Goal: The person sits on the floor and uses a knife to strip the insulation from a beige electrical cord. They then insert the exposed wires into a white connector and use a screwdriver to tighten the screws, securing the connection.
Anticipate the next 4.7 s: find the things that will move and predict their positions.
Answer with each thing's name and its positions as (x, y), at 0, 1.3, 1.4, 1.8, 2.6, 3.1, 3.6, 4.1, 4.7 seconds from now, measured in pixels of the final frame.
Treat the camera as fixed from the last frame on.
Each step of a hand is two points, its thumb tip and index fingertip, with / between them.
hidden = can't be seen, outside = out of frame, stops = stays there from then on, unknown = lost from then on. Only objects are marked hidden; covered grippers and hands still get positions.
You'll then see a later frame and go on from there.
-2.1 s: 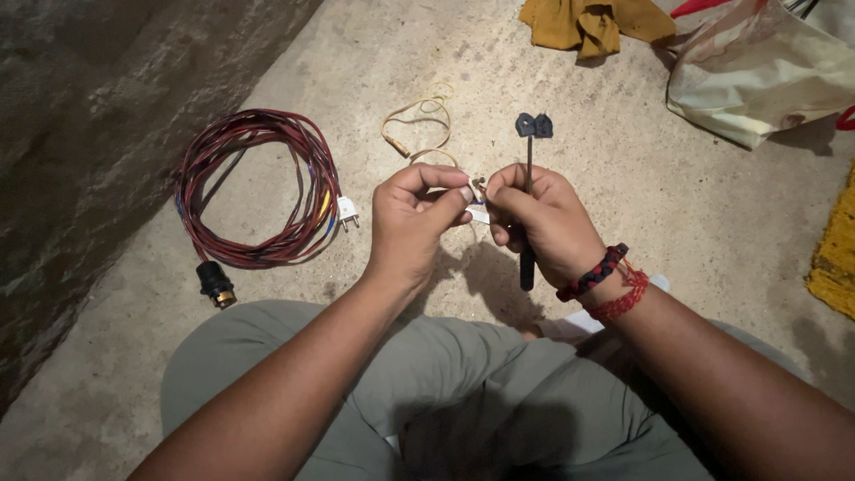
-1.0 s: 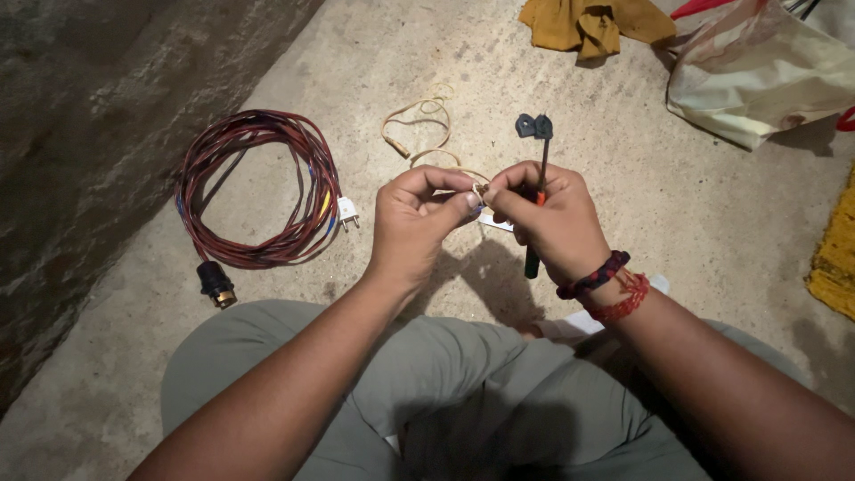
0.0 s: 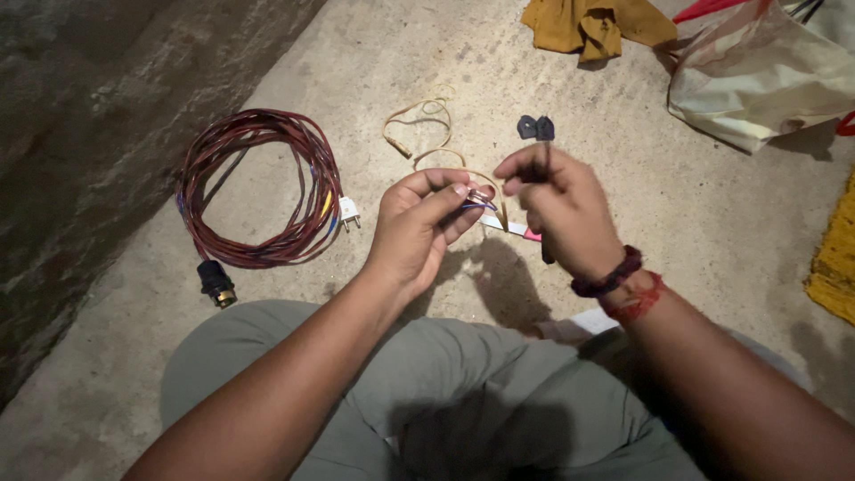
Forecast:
screwdriver with black and orange handle: (546, 200) (555, 236) stops
small white connector: (476, 196) (489, 214) stops
left hand: (460, 187)/(464, 182) (480, 202)/(483, 194) (480, 203)/(482, 194) (484, 206)/(486, 195) stops
right hand: (520, 193)/(507, 179) (583, 261)/(578, 236) (582, 260)/(578, 235) (573, 260)/(572, 235) (572, 266)/(565, 236) (575, 263)/(570, 234) (572, 262)/(569, 234) (564, 269)/(561, 241) (576, 259)/(578, 241)

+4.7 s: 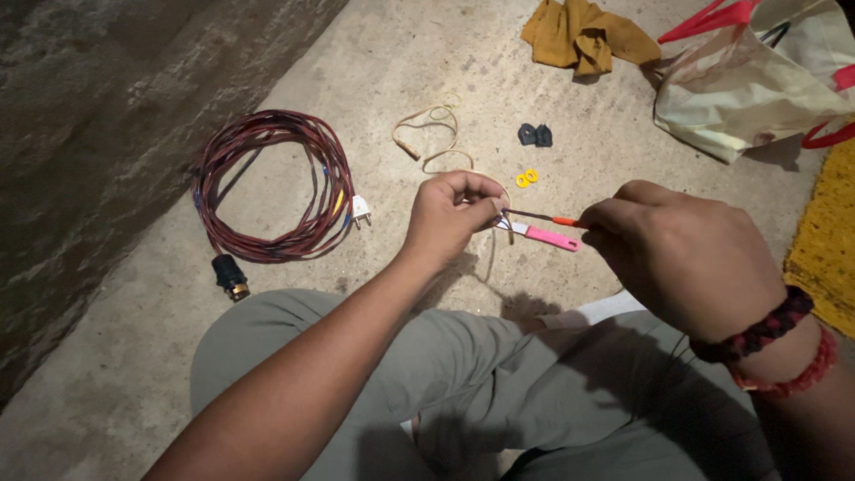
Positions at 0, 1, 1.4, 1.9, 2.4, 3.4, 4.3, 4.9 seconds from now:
screwdriver with black and orange handle: (565, 222) (563, 221) (562, 220) (568, 218) (570, 210) (552, 212) (556, 212) (555, 204)
small white connector: (501, 208) (499, 207) (499, 205) (500, 203) (497, 203) (480, 199) (482, 196) (481, 191)
left hand: (499, 202)/(499, 195) (497, 202)/(495, 191) (496, 201)/(495, 191) (496, 210)/(500, 195) (494, 202)/(501, 193) (478, 200)/(481, 187) (480, 195)/(487, 187) (478, 191)/(485, 182)
right hand: (591, 242)/(591, 227) (582, 241)/(591, 221) (577, 233)/(584, 224) (589, 245)/(585, 222) (596, 230)/(584, 207) (575, 227)/(563, 213) (575, 225)/(569, 214) (579, 224)/(568, 200)

